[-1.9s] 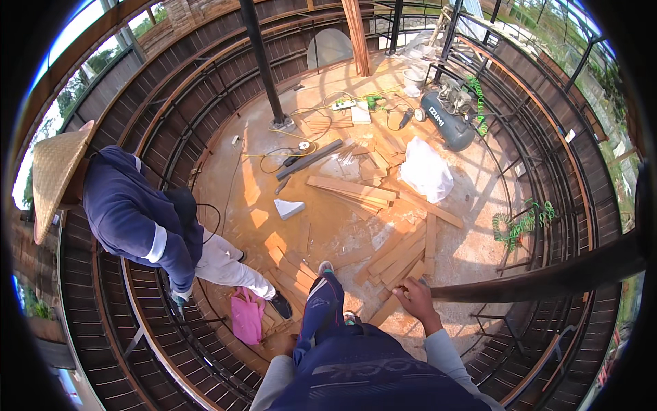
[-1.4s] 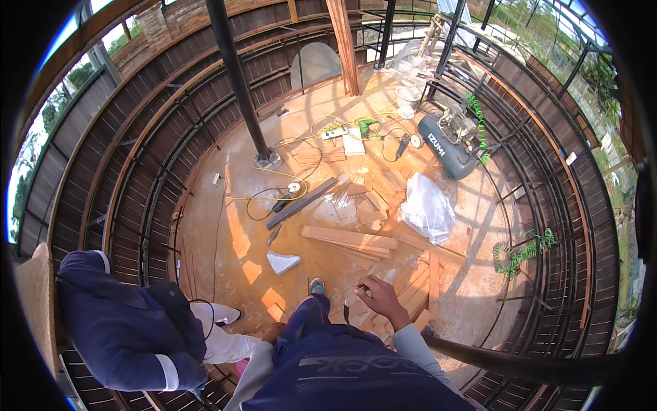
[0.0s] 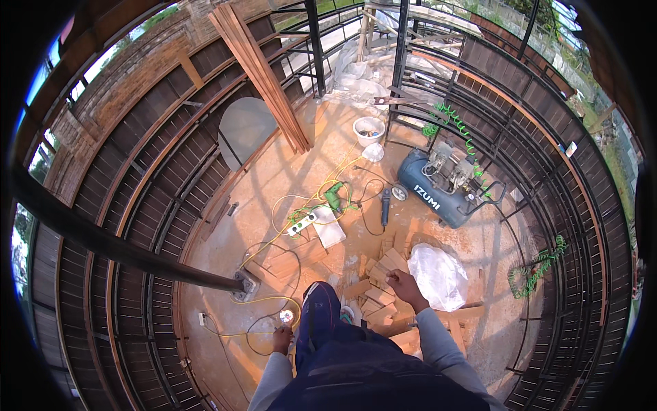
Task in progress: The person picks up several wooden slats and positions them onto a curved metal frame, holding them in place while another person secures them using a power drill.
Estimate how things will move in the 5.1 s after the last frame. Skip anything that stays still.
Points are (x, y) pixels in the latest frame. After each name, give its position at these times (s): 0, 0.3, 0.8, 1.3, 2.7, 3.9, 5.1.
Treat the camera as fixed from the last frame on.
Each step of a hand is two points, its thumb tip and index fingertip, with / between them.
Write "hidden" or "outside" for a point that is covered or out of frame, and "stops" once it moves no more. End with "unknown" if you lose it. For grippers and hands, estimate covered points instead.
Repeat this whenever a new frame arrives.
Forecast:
bundle of wooden slats: (261, 82) (261, 82) (261, 82) (261, 82) (231, 73) (230, 72) (223, 70)
left hand: (288, 328)/(289, 332) (309, 299)/(304, 301) (316, 170)/(313, 177) (290, 146)/(297, 152) (228, 58)/(226, 69) (233, 58)/(231, 63) (236, 53)/(230, 61)
right hand: (383, 280)/(385, 277) (387, 263)/(386, 264) (400, 168)/(400, 170) (366, 173)/(369, 177) (319, 97)/(320, 100) (279, 96)/(280, 98) (271, 82)/(272, 84)

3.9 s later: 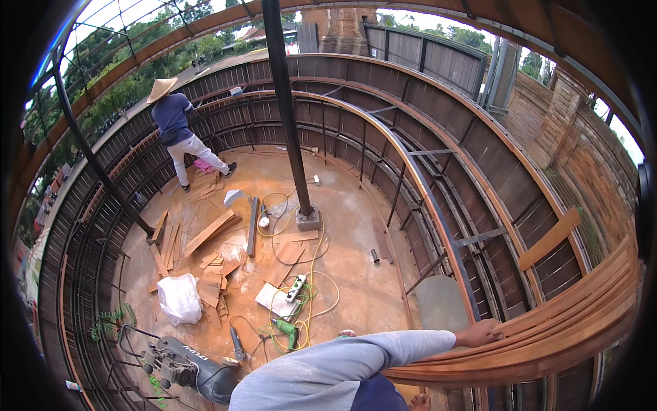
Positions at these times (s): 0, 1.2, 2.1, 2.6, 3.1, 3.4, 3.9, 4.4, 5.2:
bundle of wooden slats: (503, 333) (525, 328) (520, 314) (435, 249) (427, 237) (466, 256) (531, 342) (539, 355) (534, 314)
left hand: (502, 336)/(500, 332) (520, 351)/(520, 337) (507, 343)/(502, 335) (436, 315)/(430, 307) (420, 323)/(420, 310) (445, 331)/(448, 313) (508, 373)/(512, 348) (533, 381)/(547, 354) (528, 349)/(533, 326)
right hand: (415, 387)/(414, 388) (455, 397)/(455, 396) (443, 402)/(444, 400) (432, 377)/(436, 363) (417, 344)/(434, 317) (531, 363)/(547, 350) outside (528, 392)/(547, 394) (541, 348)/(545, 343)

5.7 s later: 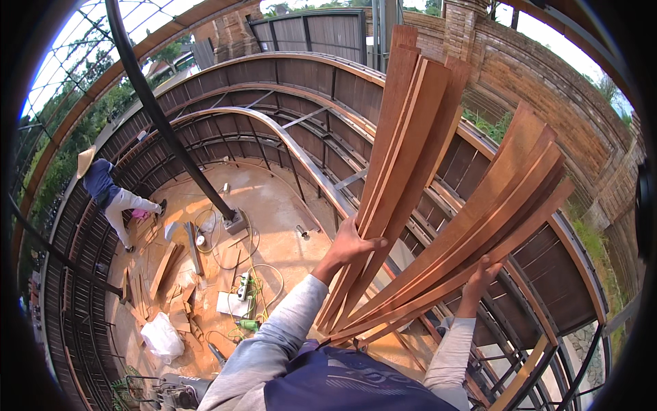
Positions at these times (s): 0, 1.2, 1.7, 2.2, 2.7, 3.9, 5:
bundle of wooden slats: (388, 195) (269, 224) (263, 237) (169, 236) (138, 279) (52, 277) (50, 282)
left hand: (385, 243)/(379, 224) (263, 263)/(260, 238) (239, 331)/(225, 313) outside (241, 377)/(247, 381) (129, 374)/(134, 373) (102, 377)/(106, 378)
right hand: (487, 257)/(505, 246) (267, 299)/(270, 261) (250, 281)/(248, 265) (197, 287)/(190, 279) (170, 303)/(169, 301) (66, 292)/(67, 290) (51, 288)/(51, 282)

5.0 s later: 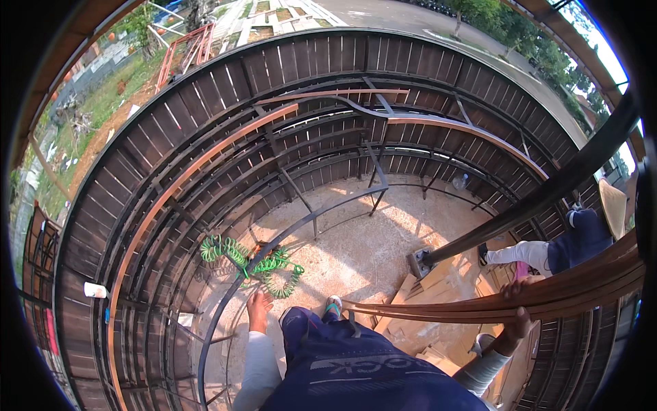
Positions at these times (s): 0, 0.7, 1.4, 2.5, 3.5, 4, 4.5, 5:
bundle of wooden slats: (534, 301) (532, 161) (536, 118) (499, 81) (494, 87) (503, 158) (509, 79) hidden
left hand: (259, 292)/(262, 292) (318, 180)/(319, 182) (418, 120)/(415, 114) (504, 103)/(500, 105) (496, 103)/(478, 86) (489, 97)/(480, 83) (515, 107)/(505, 97) (550, 130)/(546, 134)
right hand: (517, 311)/(531, 282) (498, 179)/(517, 179) (518, 134)/(529, 134) (485, 120)/(491, 118) (490, 136)/(494, 129) (516, 193)/(519, 193) (523, 187)/(525, 187) (533, 183)/(533, 184)

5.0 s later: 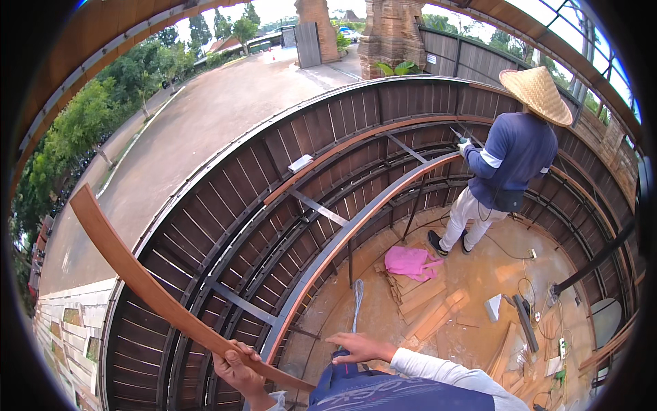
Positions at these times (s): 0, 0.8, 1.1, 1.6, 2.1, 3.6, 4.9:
single long wooden slat: (190, 324) (290, 300) (306, 328) (344, 300) (335, 230) (266, 78) (332, 46)
left hand: (226, 351)/(233, 344) (92, 312)/(106, 298) (102, 363)/(111, 357) outside/(134, 409) (136, 337)/(136, 340) (269, 233)/(287, 231) (291, 232)/(260, 230)
right hand: (335, 362)/(328, 339) (376, 356)/(384, 339) (406, 318)/(382, 318) (383, 272)/(357, 267) (350, 210)/(342, 215) (272, 58)/(260, 55) outside

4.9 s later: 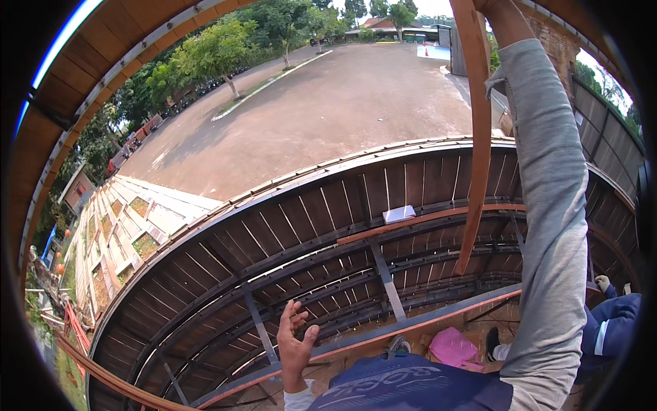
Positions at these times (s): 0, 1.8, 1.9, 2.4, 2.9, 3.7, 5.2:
single long wooden slat: (479, 92) (470, 210) (474, 207) (495, 204) (501, 188) (506, 186) (463, 178)
left hand: (318, 327)/(291, 302) (344, 248)/(320, 246) (355, 244)/(328, 243) (381, 229)/(366, 202) (370, 201)/(356, 188) (370, 194)/(357, 184) (383, 186)/(373, 177)
right hand: outside (491, 220)/(487, 217) (493, 216)/(484, 214) (541, 195)/(530, 194) (542, 182)/(530, 182) (539, 179)/(528, 180) (533, 167)/(530, 171)

